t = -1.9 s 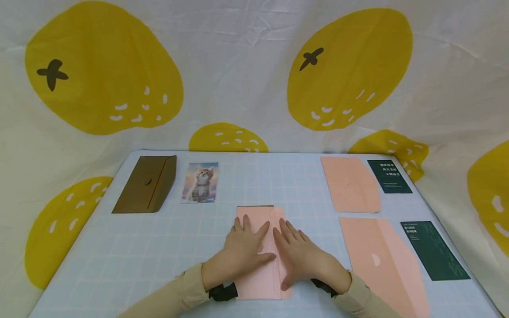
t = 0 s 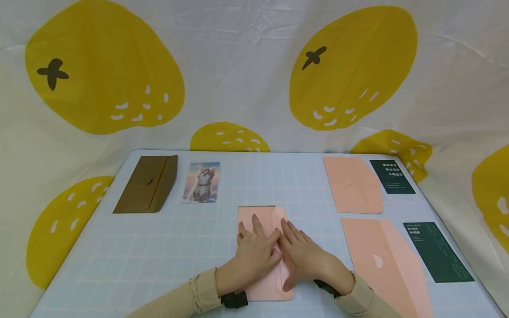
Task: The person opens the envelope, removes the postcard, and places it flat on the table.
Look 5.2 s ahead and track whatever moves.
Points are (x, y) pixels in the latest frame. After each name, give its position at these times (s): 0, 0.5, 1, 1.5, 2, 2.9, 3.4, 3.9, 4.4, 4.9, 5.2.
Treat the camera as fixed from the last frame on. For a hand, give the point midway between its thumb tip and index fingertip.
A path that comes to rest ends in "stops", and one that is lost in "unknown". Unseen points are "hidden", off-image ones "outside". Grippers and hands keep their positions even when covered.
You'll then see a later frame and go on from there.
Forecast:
left hand: (274, 243) (274, 243) (272, 241) (271, 242) (271, 243) (273, 242) (273, 244) (279, 250) stops
right hand: (279, 261) (279, 260) (276, 263) (276, 265) (276, 260) (275, 254) (277, 247) (282, 240) (281, 228) (282, 231) (283, 232)

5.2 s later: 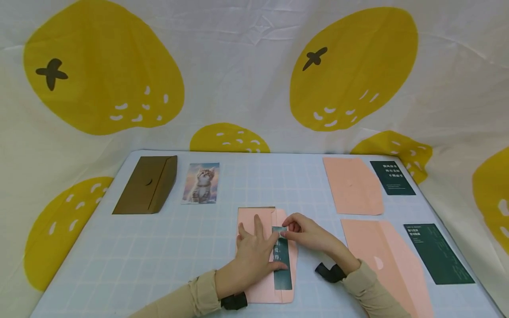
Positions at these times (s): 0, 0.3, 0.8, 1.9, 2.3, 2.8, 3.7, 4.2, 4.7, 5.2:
green postcard with white text: (281, 257) (281, 258) (281, 259) (283, 253) (288, 251) (303, 251) (316, 253) (316, 254) (316, 253) (315, 245)
left hand: (280, 253) (280, 255) (281, 256) (279, 250) (274, 249) (274, 250) (269, 250) (270, 270) (266, 281) (267, 267)
right hand: (283, 233) (284, 235) (286, 241) (288, 239) (295, 237) (312, 234) (329, 233) (311, 265) (311, 271) (311, 262)

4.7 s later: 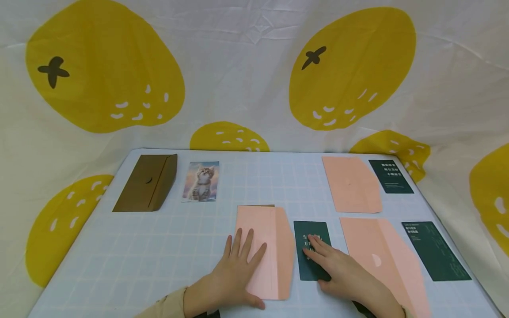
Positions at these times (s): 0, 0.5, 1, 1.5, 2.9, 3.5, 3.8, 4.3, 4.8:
pink envelope: (264, 252) (263, 244) (260, 225) (259, 208) (258, 177) stops
green postcard with white text: (315, 250) (314, 242) (309, 226) (305, 209) (297, 182) stops
left hand: (265, 278) (266, 264) (262, 242) (261, 222) (261, 186) unknown
right hand: (310, 268) (310, 259) (308, 241) (303, 221) (293, 192) (298, 191) stops

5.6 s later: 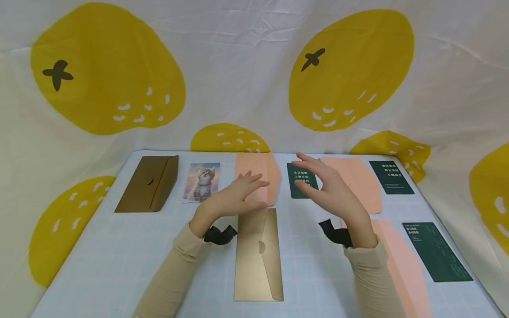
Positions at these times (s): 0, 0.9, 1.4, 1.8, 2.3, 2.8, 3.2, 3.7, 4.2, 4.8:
left hand: (266, 197) (257, 263) (255, 269) unknown
right hand: (294, 176) (264, 263) (261, 272) stops

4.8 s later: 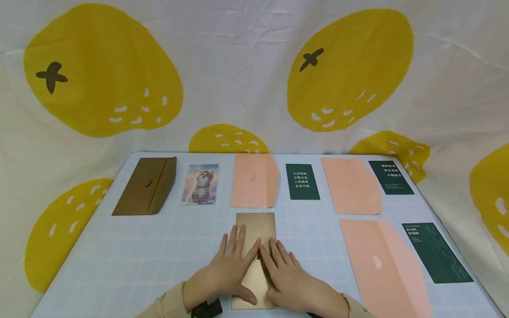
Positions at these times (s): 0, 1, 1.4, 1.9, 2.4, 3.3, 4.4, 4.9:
left hand: (258, 274) (261, 276) (260, 278) (260, 277) (268, 255) (272, 249) (274, 246) (274, 244)

